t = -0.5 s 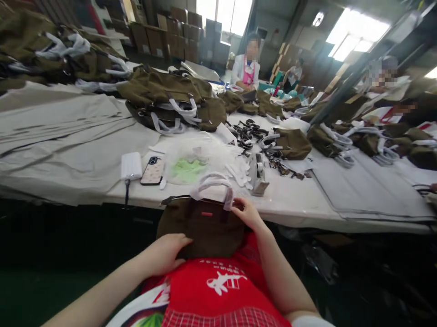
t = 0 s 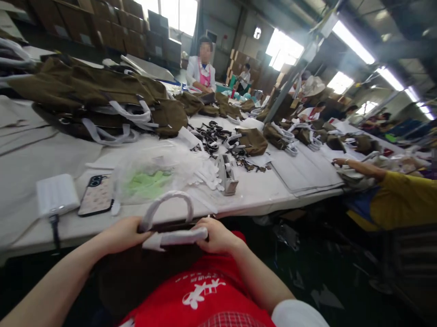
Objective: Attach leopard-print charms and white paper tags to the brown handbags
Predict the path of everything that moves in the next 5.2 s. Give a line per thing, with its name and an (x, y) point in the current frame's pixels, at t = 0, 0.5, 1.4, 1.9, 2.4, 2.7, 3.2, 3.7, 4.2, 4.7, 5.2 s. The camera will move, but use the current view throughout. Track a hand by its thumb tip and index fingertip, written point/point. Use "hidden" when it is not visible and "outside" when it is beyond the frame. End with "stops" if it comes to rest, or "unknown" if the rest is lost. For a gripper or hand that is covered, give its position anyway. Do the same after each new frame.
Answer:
brown handbag with white-wrapped handles: (156, 265) (143, 275) (155, 265) (154, 263) (151, 265) (156, 264) (156, 262) (147, 267) (162, 247) (155, 254) (152, 259)
right hand: (198, 243)/(191, 236) (154, 276)/(147, 280) (149, 264)/(151, 266) (171, 234)/(171, 239) (158, 247)/(154, 247) (160, 250)/(155, 253) (168, 237)/(165, 237) (156, 259)/(159, 261) (159, 177)/(158, 176) (156, 173)/(157, 173) (164, 232)/(161, 234)

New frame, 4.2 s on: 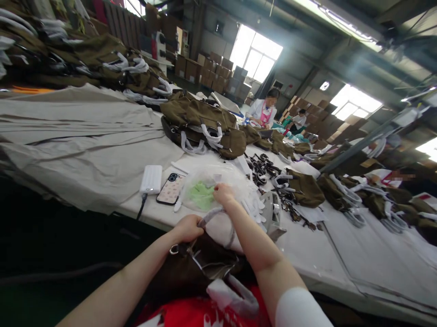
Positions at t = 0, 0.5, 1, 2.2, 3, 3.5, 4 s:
brown handbag with white-wrapped handles: (201, 263) (195, 268) (193, 273) (192, 277) (213, 257) (218, 257) (216, 272)
left hand: (200, 233)/(204, 235) (199, 233)/(204, 234) (206, 240)/(207, 239) (210, 247)/(210, 242) unknown
right hand: (216, 192)/(215, 191) (219, 189)/(218, 189) (208, 250)/(204, 249) (199, 264)/(194, 263) (188, 270)/(188, 261) (188, 277)/(189, 279) (208, 255)/(202, 261)

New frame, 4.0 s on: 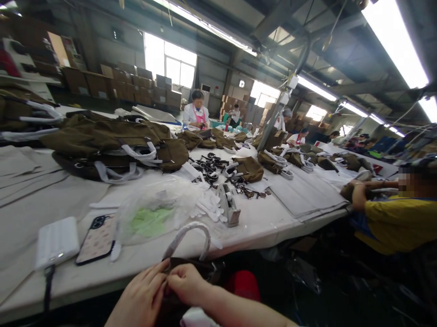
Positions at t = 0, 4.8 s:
bunch of dark coiled straps: (212, 164) (230, 159)
right hand: (170, 283)/(164, 293) (230, 156)/(230, 151)

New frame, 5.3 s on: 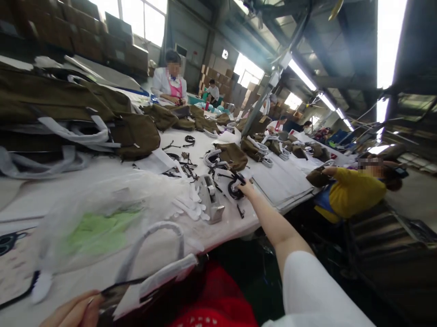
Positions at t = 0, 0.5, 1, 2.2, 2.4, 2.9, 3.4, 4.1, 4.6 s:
right hand: (240, 184)/(241, 178) (242, 191)/(245, 184) outside (227, 231)/(223, 224) (223, 229)/(220, 227) (226, 224)/(225, 222) (250, 213)/(251, 211) (135, 296)/(127, 304) outside

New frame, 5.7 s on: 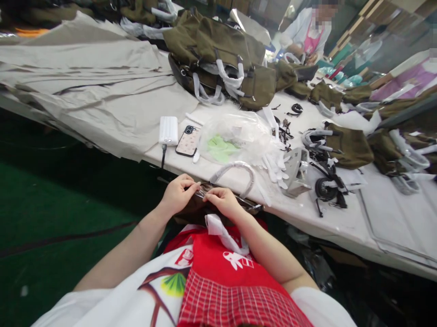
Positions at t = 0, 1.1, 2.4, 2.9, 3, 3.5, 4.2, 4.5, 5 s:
brown handbag with white-wrapped handles: (203, 207) (204, 204) (314, 232) (294, 247) (290, 249) (264, 242) (288, 241) (277, 238) (263, 227)
single dark coiled strap: hidden hidden hidden hidden hidden hidden (334, 190) (352, 201) (263, 170)
left hand: (200, 183)/(200, 190) (192, 181)/(191, 184) (286, 199)/(296, 190) (287, 226)/(284, 231) (282, 226)/(279, 230) (263, 191)/(261, 184) (336, 205)/(333, 197) (344, 211)/(342, 201) (264, 172)/(254, 170)
right hand: (207, 196)/(205, 201) (206, 192)/(207, 194) (366, 270)/(348, 274) (336, 253)/(330, 259) (330, 252)/(324, 258) (283, 231)/(278, 234) (292, 242)/(286, 245) (291, 237)/(283, 241) (275, 223)/(271, 230)

